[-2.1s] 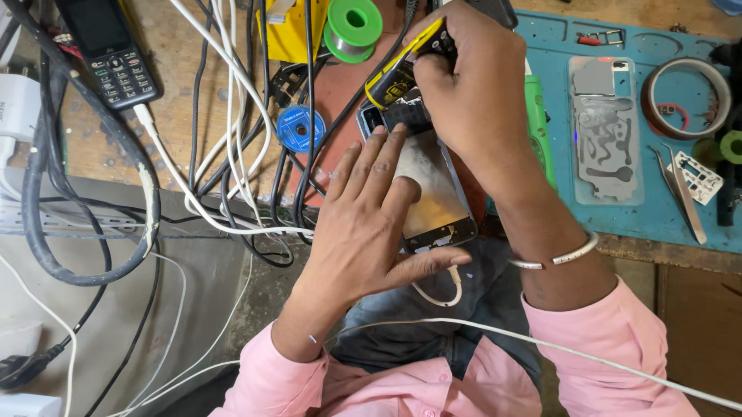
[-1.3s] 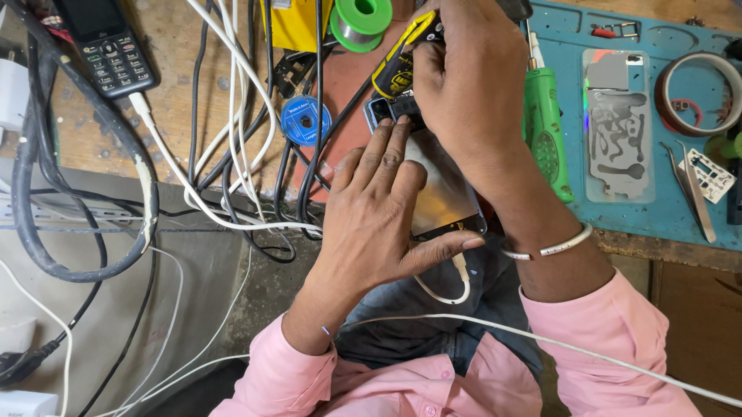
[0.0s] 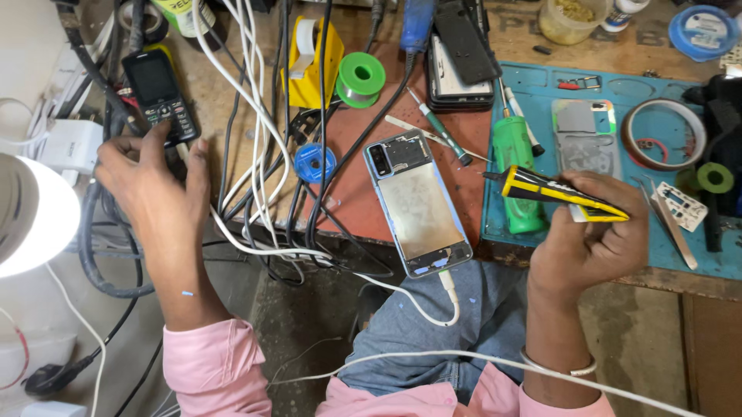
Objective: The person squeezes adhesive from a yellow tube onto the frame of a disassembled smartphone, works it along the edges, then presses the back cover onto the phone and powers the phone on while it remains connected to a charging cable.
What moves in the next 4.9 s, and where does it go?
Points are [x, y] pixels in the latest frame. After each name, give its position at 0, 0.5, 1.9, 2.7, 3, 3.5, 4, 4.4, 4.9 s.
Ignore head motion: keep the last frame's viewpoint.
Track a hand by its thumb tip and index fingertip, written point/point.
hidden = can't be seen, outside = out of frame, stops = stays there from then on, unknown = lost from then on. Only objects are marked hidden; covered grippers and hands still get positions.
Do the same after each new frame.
yellow and black glue tube: [554, 193] [573, 211] [565, 281] [570, 262] [568, 253] [564, 260] [572, 236] [579, 219] [581, 194]
black keypad phone: [159, 96] [159, 96] [159, 96] [159, 96] [159, 96] [159, 96] [160, 117] [120, 82] [108, 41]
left hand: [200, 151]/[166, 130] [223, 143]/[177, 123] [209, 186]/[167, 186] [210, 169]/[168, 165] [202, 158]/[148, 147] [209, 176]/[160, 172] [207, 136]/[127, 109] [177, 134]/[82, 69] [166, 111]/[34, 37]
right hand: [576, 194]/[590, 184] [595, 212]/[610, 201] [586, 286]/[597, 278] [589, 265]/[604, 255] [589, 254]/[601, 246] [583, 266]/[599, 256] [589, 243]/[604, 233] [600, 218]/[615, 209] [600, 189]/[614, 183]

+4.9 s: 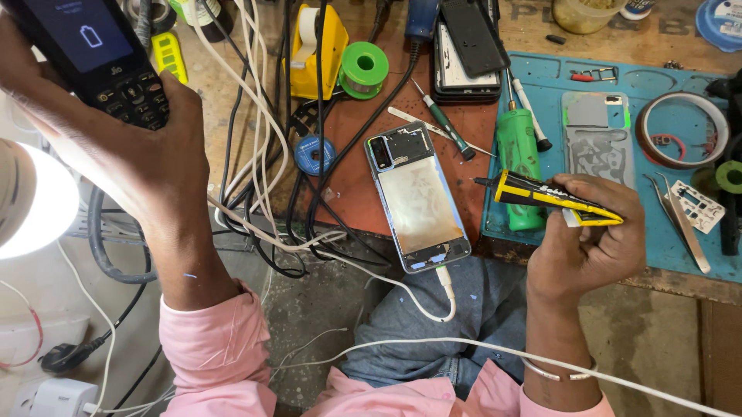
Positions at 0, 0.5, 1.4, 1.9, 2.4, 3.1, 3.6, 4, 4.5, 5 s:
yellow and black glue tube: [550, 199] [558, 154] [578, 80] [587, 48] [586, 38] [600, 33] [561, 79] [537, 164] [549, 185] [556, 132]
smartphone with back cover removed: [419, 198] [419, 198] [419, 198] [419, 198] [419, 198] [419, 198] [419, 198] [419, 198] [419, 198] [425, 119]
black keypad phone: [102, 58] outside outside outside outside outside stops
left hand: [160, 115]/[36, 59] [153, 55]/outside outside outside [222, 1]/outside outside [526, 130]/[509, 13] [527, 190]/[520, 107] [492, 241]/[474, 132] [425, 158]/[425, 187]
right hand: [568, 196]/[580, 190] [576, 152]/[587, 146] [598, 72]/[611, 64] [605, 42]/[616, 33] [606, 35]/[616, 24] [618, 48]/[633, 12] [583, 39]/[582, 47] [668, 77]/[570, 140] [729, 114]/[603, 162] [723, 72]/[624, 128]

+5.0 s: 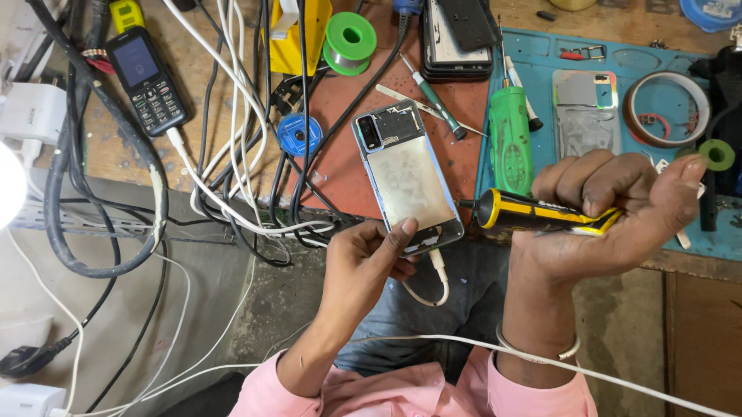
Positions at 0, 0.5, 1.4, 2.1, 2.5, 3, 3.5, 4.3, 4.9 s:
yellow and black glue tube: [540, 215] [525, 251] [553, 268] [601, 298] [580, 323] [578, 318] [579, 318] [572, 314] [558, 308]
left hand: [409, 224]/[410, 245] [474, 308]/[441, 227] [521, 314]/[522, 254] [510, 316]/[500, 262] [478, 294]/[471, 264] [468, 292]/[463, 248] [426, 278]/[448, 266] [447, 277]/[444, 260] [430, 282]/[431, 264]
right hand: [703, 188]/[607, 218] [673, 180]/[577, 245] [685, 176]/[605, 240] [636, 306]/[662, 293] [547, 356]/[651, 339] [543, 348]/[651, 336] [557, 353]/[655, 323] [556, 357]/[651, 317] [539, 336]/[634, 304]

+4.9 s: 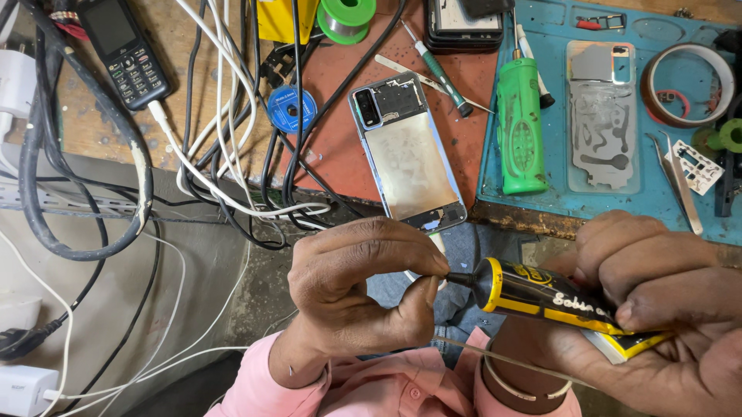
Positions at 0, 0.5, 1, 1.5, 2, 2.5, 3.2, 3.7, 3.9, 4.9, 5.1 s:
yellow and black glue tube: [559, 302] [561, 301] [571, 292] [590, 235] [601, 217] [623, 167] [639, 117] [646, 143] [675, 167] [516, 93] [522, 97]
smartphone with back cover removed: [407, 154] [407, 154] [407, 154] [410, 142] [412, 134] [415, 123] [385, 156] [395, 147] [395, 129] [414, 152] [414, 147]
left hand: [432, 275]/[434, 258] [430, 277]/[434, 264] [387, 246]/[385, 247] [408, 191]/[374, 213] [407, 177]/[378, 189] [404, 165]/[377, 126] [357, 214]/[369, 143] [325, 135]/[397, 120] [305, 92]/[424, 76] [377, 104]/[427, 60] [396, 92]/[453, 102]
right hand: [539, 328]/[635, 301] [534, 342]/[639, 296] [534, 310]/[655, 277] outside/[666, 234] outside/[659, 223] outside/[670, 185] outside/[672, 113] outside/[680, 76] [725, 275]/[734, 110] [519, 103]/[525, 77] [532, 108]/[541, 69]

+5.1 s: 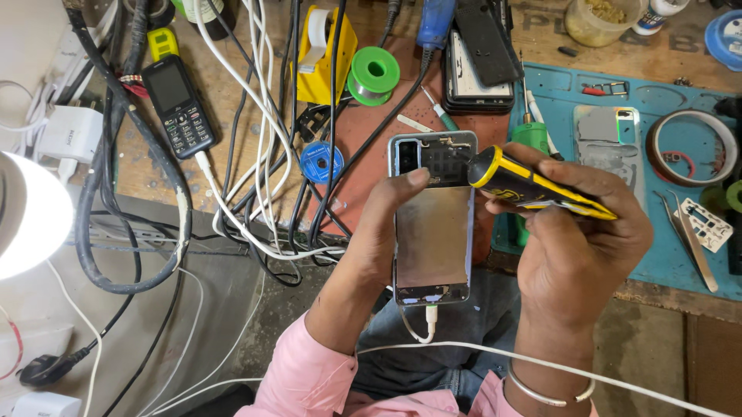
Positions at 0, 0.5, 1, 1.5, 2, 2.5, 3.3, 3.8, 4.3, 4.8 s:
yellow and black glue tube: [531, 185] [517, 138] [518, 181] [502, 183] [500, 187] [499, 193] [504, 197] [509, 195] [508, 197] [448, 158]
smartphone with back cover removed: [432, 218] [442, 234] [444, 240] [445, 242] [445, 245] [446, 248] [448, 253] [446, 253] stops
left hand: [419, 172]/[468, 177] [426, 178]/[484, 189] [439, 185]/[450, 138] [442, 191]/[437, 134] [441, 199]/[435, 139] [441, 202]/[434, 144] [443, 206]/[436, 147] [443, 206]/[434, 149] [440, 209]/[433, 151] [441, 208]/[457, 183]
right hand: [540, 194]/[548, 164] [552, 182]/[566, 102] [543, 191]/[535, 166] [525, 183]/[519, 170] [524, 186]/[520, 165] [524, 194]/[518, 173] [528, 199]/[523, 180] [533, 196]/[528, 176] [533, 197]/[524, 183] [479, 191]/[486, 162]

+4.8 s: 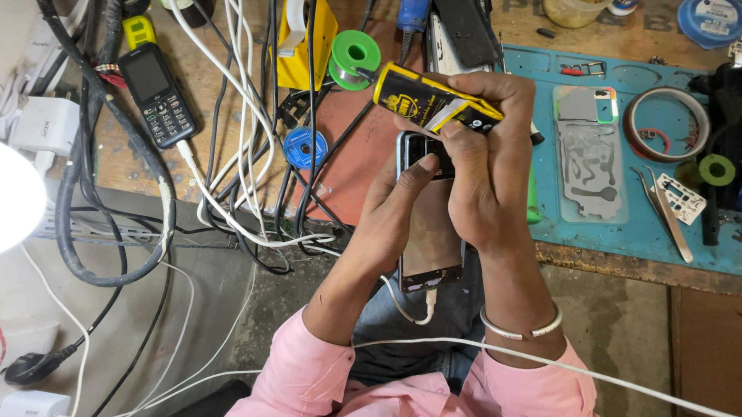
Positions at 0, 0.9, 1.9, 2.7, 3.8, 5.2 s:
yellow and black glue tube: [431, 101] [487, 150] [496, 151] [502, 155] [519, 160] [511, 163]
left hand: [427, 161]/[442, 140] [426, 162]/[418, 117] [425, 165]/[415, 118] [425, 167]/[415, 119] [422, 171]/[412, 124] [425, 173]/[411, 124]
right hand: [461, 132]/[467, 104] [505, 157]/[499, 141] [513, 156]/[507, 141] [519, 157]/[515, 141] [534, 169]/[530, 151] [527, 166]/[523, 152]

